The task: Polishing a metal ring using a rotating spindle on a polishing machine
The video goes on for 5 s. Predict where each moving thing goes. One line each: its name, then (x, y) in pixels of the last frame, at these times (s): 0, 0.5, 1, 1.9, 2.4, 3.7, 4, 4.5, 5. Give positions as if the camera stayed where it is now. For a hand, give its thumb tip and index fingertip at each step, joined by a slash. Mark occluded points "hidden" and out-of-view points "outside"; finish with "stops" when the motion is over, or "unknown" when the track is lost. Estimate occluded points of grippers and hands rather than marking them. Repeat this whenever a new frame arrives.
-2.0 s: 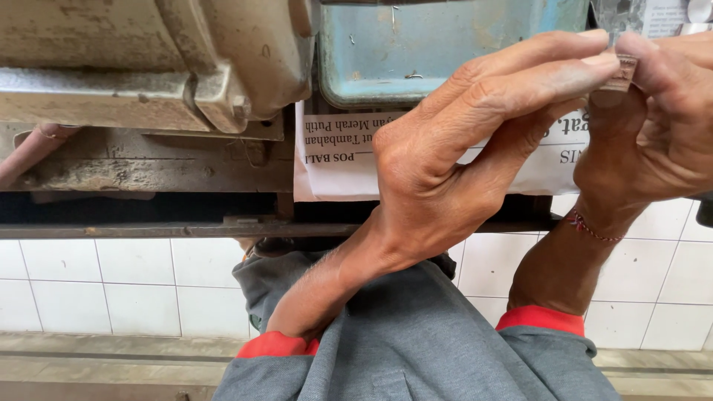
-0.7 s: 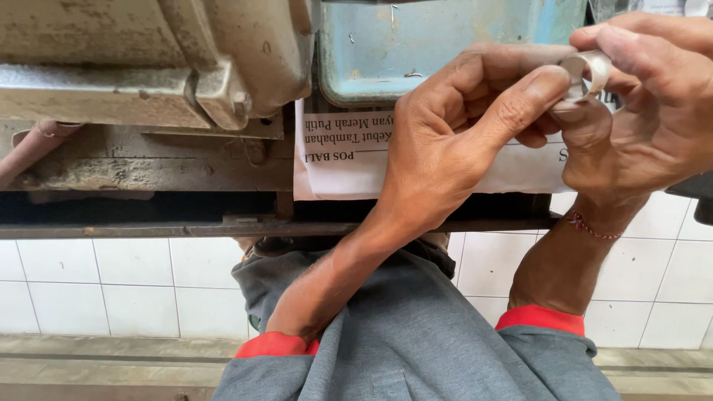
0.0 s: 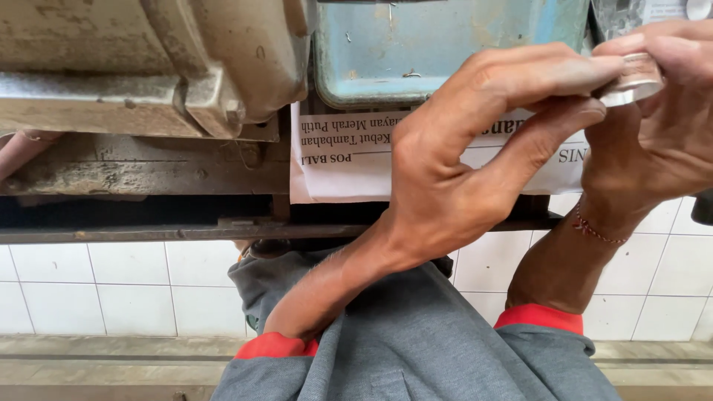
silver metal ring: (631, 80) (626, 80) (631, 88) (601, 83) (610, 75) outside outside outside outside
left hand: (576, 116)/(591, 63) (560, 118)/(594, 87) (559, 126)/(606, 102) (562, 109)/(562, 44) (565, 102)/(584, 55) (518, 80)/(536, 64) (517, 93)/(532, 69) (517, 99)/(535, 79) (516, 103)/(534, 83)
right hand: (616, 75)/(653, 52) (619, 87)/(613, 60) (615, 74)/(647, 49) (579, 90)/(627, 43) (600, 76)/(642, 41) outside outside outside (582, 3)/outside

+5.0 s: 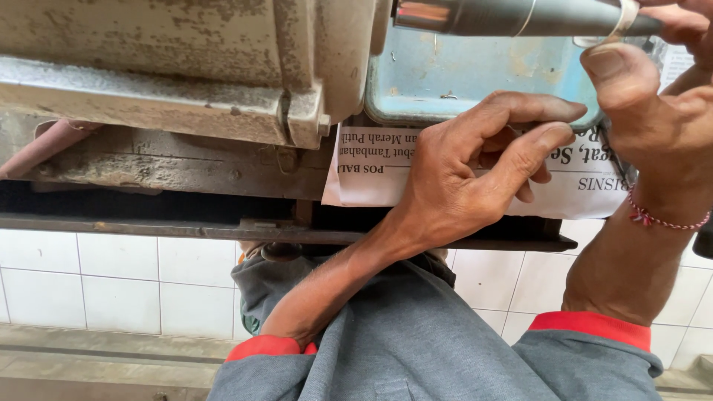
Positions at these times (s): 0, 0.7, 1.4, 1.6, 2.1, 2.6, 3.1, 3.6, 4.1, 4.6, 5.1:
silver metal ring: (610, 21) (614, 23) (615, 22) (609, 23) (611, 23) (613, 24) (609, 25) (609, 26) (597, 29) (601, 26) (602, 19)
left hand: (559, 135)/(575, 118) (555, 140)/(571, 122) (549, 133)/(554, 67) (556, 135)/(549, 64) (559, 130)/(560, 61) (568, 134)/(563, 48) (586, 163)/(565, 50) (579, 162)/(562, 54) (572, 163)/(562, 53) (573, 147)/(563, 48) (569, 128)/(565, 37)
right hand: (612, 46)/(640, 22) (616, 46)/(650, 16) (622, 39)/(645, 19) (617, 41)/(648, 19) (623, 38)/(640, 25) (620, 36)/(622, 37) (619, 34)/(630, 20) (605, 42)/(608, 59) unknown

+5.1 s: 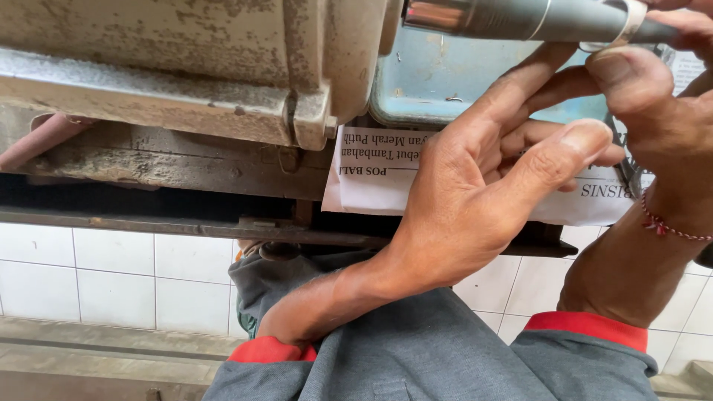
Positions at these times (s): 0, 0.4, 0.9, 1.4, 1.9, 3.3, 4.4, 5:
silver metal ring: (618, 25) (616, 26) (616, 24) (616, 24) (616, 24) (609, 25) (613, 25) (653, 43)
left hand: (587, 137)/(582, 42) (585, 119)/(586, 34) (582, 112)/(590, 35) (577, 109)/(586, 42) (575, 106)/(585, 56) (563, 101)/(573, 37) (562, 95)/(572, 44) (613, 106)/(624, 54)
right hand: (620, 50)/(645, 20) (623, 50)/(650, 21) (624, 45)/(648, 16) (631, 45)/(641, 15) (625, 47)/(643, 16) (621, 45)/(630, 22) (632, 39)/(648, 14) (657, 58)/(677, 30)

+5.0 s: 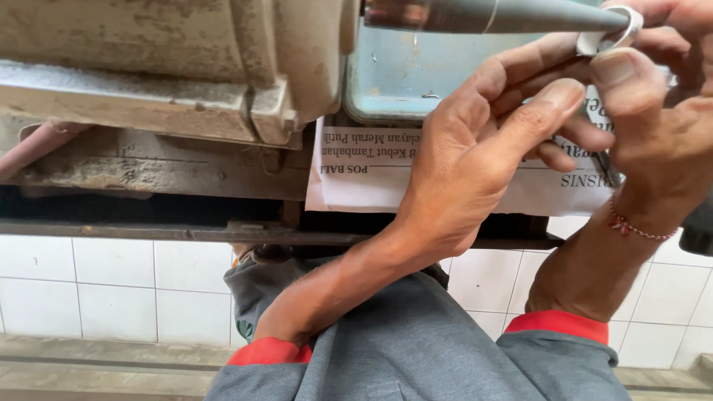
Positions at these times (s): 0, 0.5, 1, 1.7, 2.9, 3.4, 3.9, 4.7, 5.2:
silver metal ring: (610, 31) (635, 84) (635, 86) (633, 101) (598, 89) (603, 92) (609, 92) (616, 34) (622, 22)
left hand: (569, 93)/(581, 43) (591, 113)/(604, 55) (553, 96)/(580, 40) (550, 131)/(603, 87) (571, 128)/(581, 72) (576, 123)/(577, 74) (578, 122)/(585, 91) (587, 79)/(591, 36) (589, 62)/(590, 26)
right hand: (619, 46)/(637, 17) (630, 107)/(651, 47) (622, 73)/(638, 68) (621, 90)/(645, 68) (601, 91)/(635, 66) (602, 103)/(638, 67) (603, 95)/(641, 69) (631, 63)/(644, 19) (631, 55)/outside

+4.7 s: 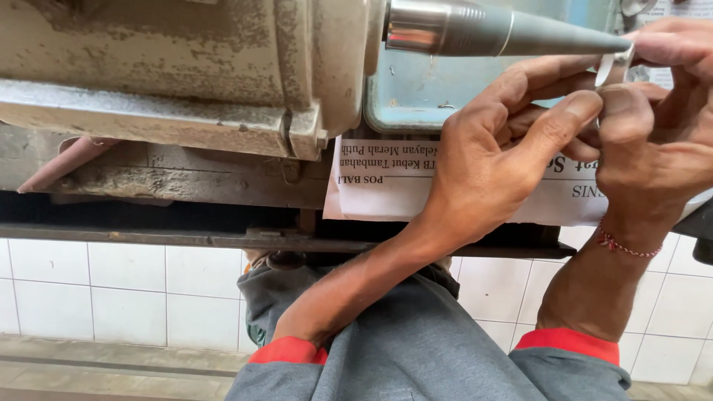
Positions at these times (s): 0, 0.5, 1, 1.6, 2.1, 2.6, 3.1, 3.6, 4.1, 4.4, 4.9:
silver metal ring: (615, 65) (620, 55) (584, 43) (573, 41) (572, 39) (573, 39) (570, 43) (572, 40) (570, 42) stops
left hand: (588, 106)/(592, 67) (589, 93)/(591, 58) (558, 87)/(552, 61) (551, 85)/(552, 52) (550, 85)/(554, 56) (551, 84)/(556, 58) (548, 85)/(557, 58) (547, 84)/(556, 53) (545, 84)/(554, 57) (540, 84)/(547, 60) (540, 85)/(548, 61)
right hand: (631, 90)/(641, 51) (631, 83)/(646, 32) (594, 57)/(609, 19) (577, 55)/(593, 25) (578, 52)/(594, 23) (585, 53)/(596, 20) (588, 59)/(607, 24) (590, 61)/(601, 21) (588, 59)/(588, 21) (584, 57)/(591, 18) (579, 55)/(612, 19)

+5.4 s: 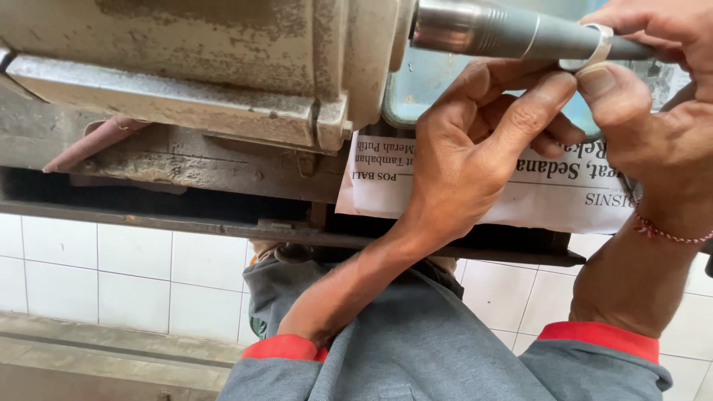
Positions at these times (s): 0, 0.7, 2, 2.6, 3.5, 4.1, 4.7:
left hand: (559, 90)/(561, 66) (562, 94)/(567, 70) (562, 95)/(568, 77) stops
right hand: (598, 57)/(601, 28) (602, 69)/(603, 33) (604, 66)/(611, 34) (603, 68)/(622, 32) (606, 62)/(614, 28) (606, 67)/(617, 33) (605, 71)/(632, 39)

